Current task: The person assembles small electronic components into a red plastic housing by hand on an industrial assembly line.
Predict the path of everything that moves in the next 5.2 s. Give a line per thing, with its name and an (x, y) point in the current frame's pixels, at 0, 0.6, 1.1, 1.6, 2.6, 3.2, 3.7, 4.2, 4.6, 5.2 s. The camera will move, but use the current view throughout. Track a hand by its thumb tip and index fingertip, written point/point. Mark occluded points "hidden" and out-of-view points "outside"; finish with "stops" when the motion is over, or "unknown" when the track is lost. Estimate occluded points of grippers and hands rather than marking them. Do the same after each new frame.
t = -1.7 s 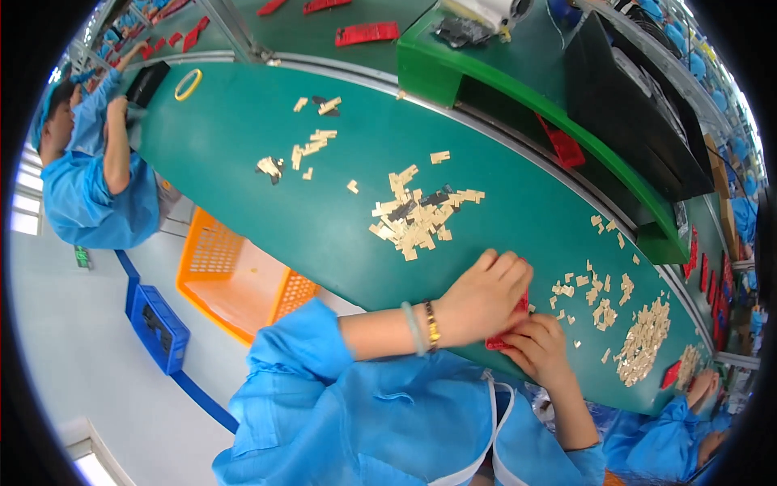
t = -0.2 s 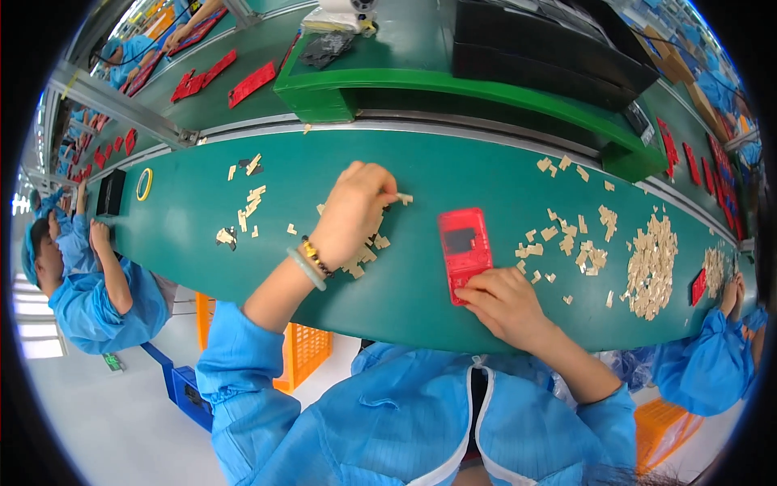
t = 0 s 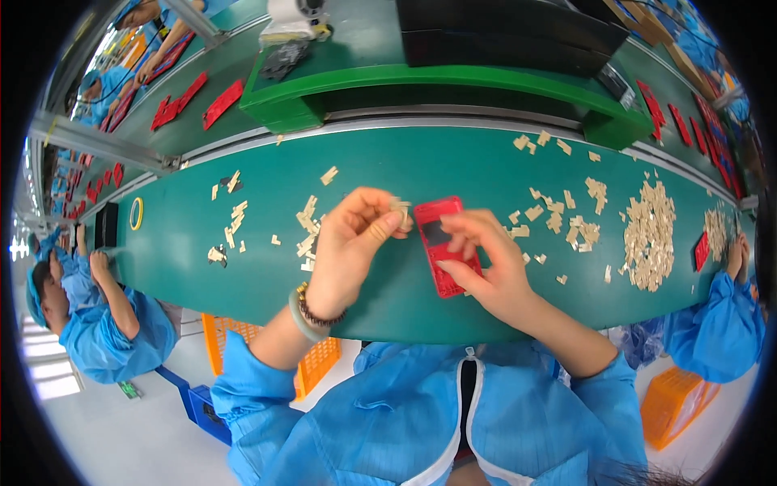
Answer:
red plastic housing: (447, 245) (450, 240) (450, 240) (450, 240) (458, 249) (458, 253) (459, 248) (482, 252) (489, 246) hidden
small black adhesive component with beige backing: (402, 214) (453, 273) (475, 293) (480, 294) (448, 207) (439, 209) (450, 208) hidden hidden hidden
left hand: (396, 214)/(399, 210) (451, 284)/(452, 274) (461, 302)/(471, 285) (466, 301)/(474, 291) (449, 270)/(447, 237) (444, 263)/(443, 238) (454, 256)/(449, 228) (470, 218)/(466, 209) (475, 228)/(469, 215) (354, 214)/(353, 198)
right hand: (444, 266)/(438, 239) (464, 275)/(464, 264) (481, 293)/(492, 277) (482, 310)/(497, 295) (450, 199)/(454, 205) (447, 203)/(450, 208) (461, 224)/(458, 205) (486, 289)/(479, 270) (500, 273)/(489, 264) (492, 70)/(497, 61)

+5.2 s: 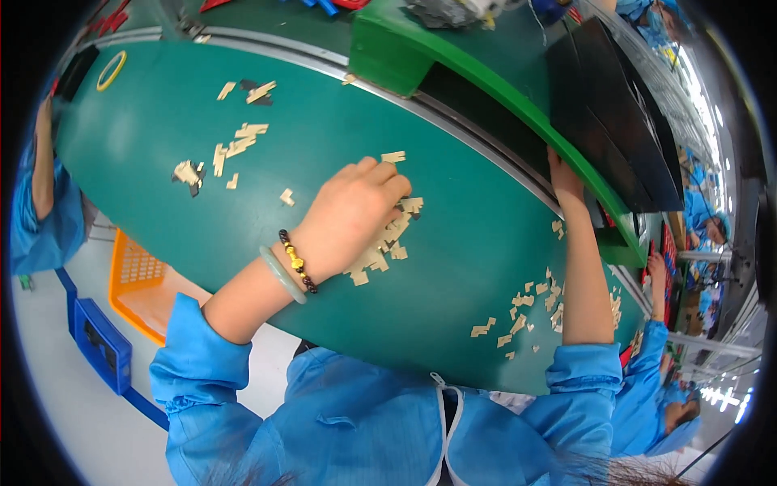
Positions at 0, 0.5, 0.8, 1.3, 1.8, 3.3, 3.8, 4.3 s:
red plastic housing: hidden (468, 294) (483, 295) (499, 304) (499, 304) (474, 302) (476, 304) (484, 302)
small black adhesive component with beige backing: hidden (403, 191) (369, 211) (485, 301) (493, 359) (465, 259) (462, 260) (482, 257)
left hand: (390, 212)/(402, 195) (397, 192)/(408, 180) (388, 208)/(389, 204) (466, 307)/(468, 302) (472, 364)/(488, 355) (448, 318)/(460, 291) (450, 311)/(461, 292) (463, 310)/(468, 294)
right hand: (550, 145)/(554, 139) (475, 340)/(478, 330) (462, 328)/(470, 309) (496, 308)/(513, 298) (519, 321)/(530, 313) (471, 256)/(471, 258) (471, 258)/(471, 259) (495, 270)/(496, 258)

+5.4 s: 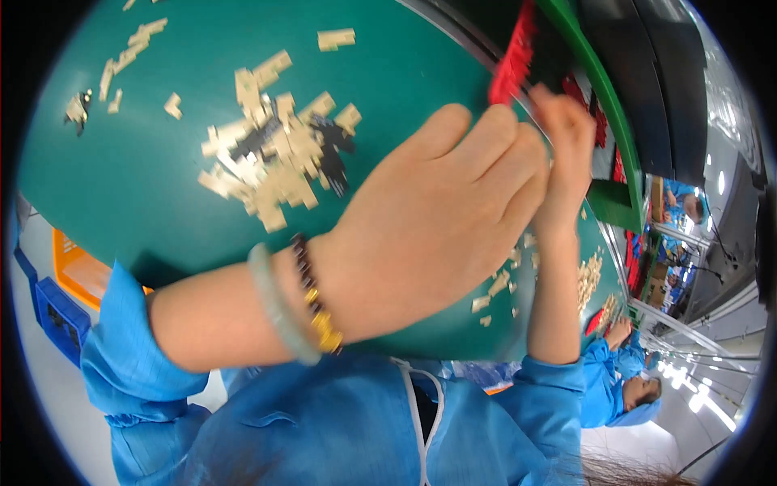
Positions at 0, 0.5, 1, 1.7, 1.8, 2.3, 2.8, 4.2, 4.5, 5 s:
red plastic housing: hidden hidden (477, 211) (480, 236) (480, 236) (480, 236) (480, 236) (466, 246) stops
small black adhesive component with beige backing: hidden hidden (448, 234) (498, 261) (495, 279) (505, 313) (500, 311) (486, 198) (479, 196) (494, 196)
left hand: (503, 224)/(523, 172) (329, 146)/(352, 123) (416, 237)/(438, 232) (477, 278)/(476, 265) (487, 289)/(487, 279) (494, 326)/(502, 318) (482, 313)/(506, 305) (447, 258)/(471, 225) (447, 257)/(469, 227) (461, 250)/(486, 220)
right hand: (517, 130)/(538, 96) (590, 137)/(596, 135) (447, 277)/(476, 244) (506, 277)/(529, 270) (496, 290)/(519, 285) (504, 312)/(513, 303) (487, 327)/(509, 310) (495, 192)/(493, 201) (489, 194)/(489, 203) (486, 224)/(497, 207)

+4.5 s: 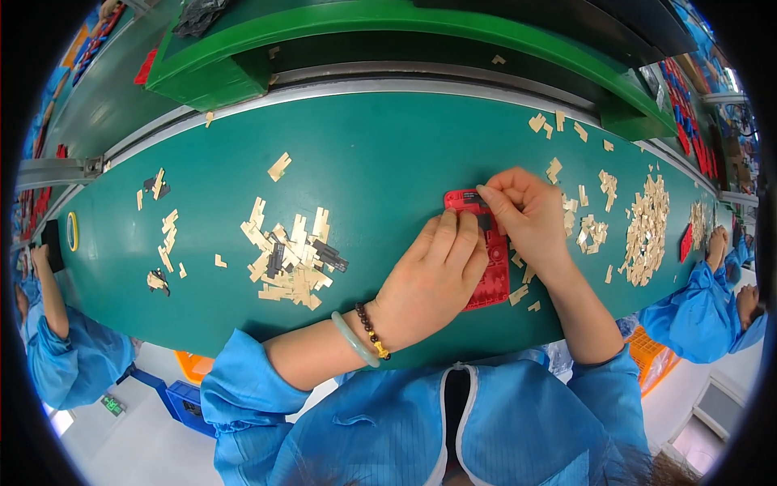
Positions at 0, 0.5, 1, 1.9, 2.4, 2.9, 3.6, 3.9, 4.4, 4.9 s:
red plastic housing: (482, 248) (481, 247) (479, 244) (561, 29) (516, 34) hidden hidden hidden hidden hidden
red plastic housing: hidden hidden hidden hidden (567, 59) (478, 200) (470, 256) (472, 252) (473, 260) (473, 260)
small black adhesive component with beige backing: hidden hidden hidden hidden hidden (370, 276) (378, 290) (412, 272) (499, 223) (502, 254)
left hand: (464, 267)/(472, 232) (473, 256)/(481, 222) (487, 221)/(487, 183) (295, 241)/(280, 231) (309, 247)/(294, 233) (285, 205)/(287, 195) (376, 295)/(378, 283) (406, 255)/(407, 247) (488, 202)/(486, 196) (429, 145)/(397, 77)
right hand: (480, 190)/(487, 197) (490, 219)/(490, 201) (485, 313)/(484, 296) (570, 58)/(574, 35) (571, 78)/(573, 52) (486, 258)/(476, 247) (488, 295)/(486, 289) (488, 287)/(487, 271) (498, 253)/(511, 201) (512, 253)/(515, 246)

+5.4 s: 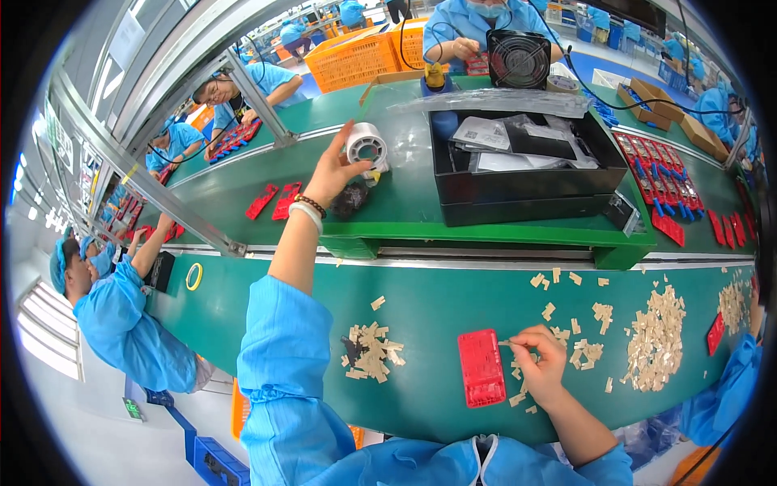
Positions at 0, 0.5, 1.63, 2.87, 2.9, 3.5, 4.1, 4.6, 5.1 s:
white label roll: (364, 147) (367, 148) (366, 149) (303, 142) (304, 145) (292, 162) (292, 162) (292, 162) hidden
small black adhesive component with beige backing: (505, 344) (495, 353) (497, 352) hidden hidden (389, 241) (481, 361) (483, 374) (511, 400)
left hand: (373, 167)/(350, 121) (375, 168)/(346, 120) (315, 152)/(322, 150) (324, 169)/(305, 160) (315, 173)/(296, 165) (331, 237)/(328, 207) (474, 365)/(473, 357) (477, 384)/(484, 377) (492, 416)/(497, 416)
right hand: (514, 345)/(515, 341) (502, 354)/(503, 348) (503, 354)/(503, 349) (384, 250)/(386, 248) (384, 250)/(385, 248) (398, 242)/(399, 238) (487, 368)/(488, 361) (490, 375)/(489, 367) (530, 356)/(529, 351)

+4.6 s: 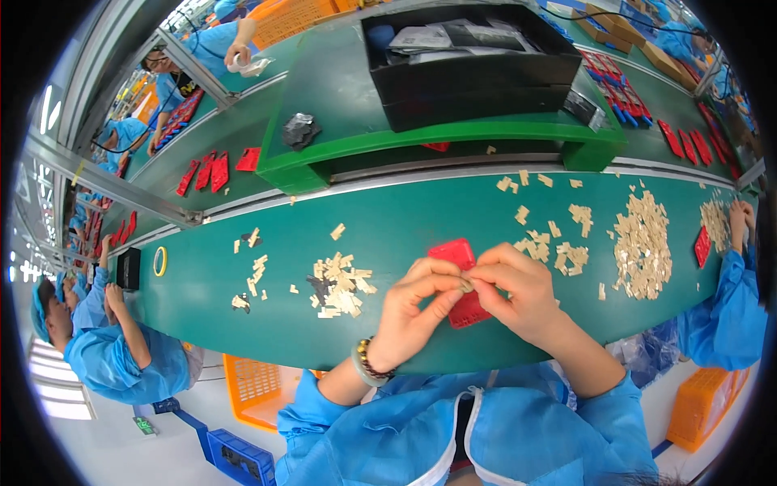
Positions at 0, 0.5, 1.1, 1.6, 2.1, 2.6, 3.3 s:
small black adhesive component with beige backing: (465, 286) (502, 312) (476, 301) (465, 271) (456, 250) stops
left hand: (460, 298)/(466, 290) (483, 334)/(490, 332) (462, 303)/(468, 290) (422, 251)/(415, 217) (463, 303)/(457, 277) stops
right hand: (473, 286)/(469, 275) (514, 266)/(512, 261) (476, 315)/(489, 303) (453, 259)/(458, 254) (457, 244)/(463, 247) stops

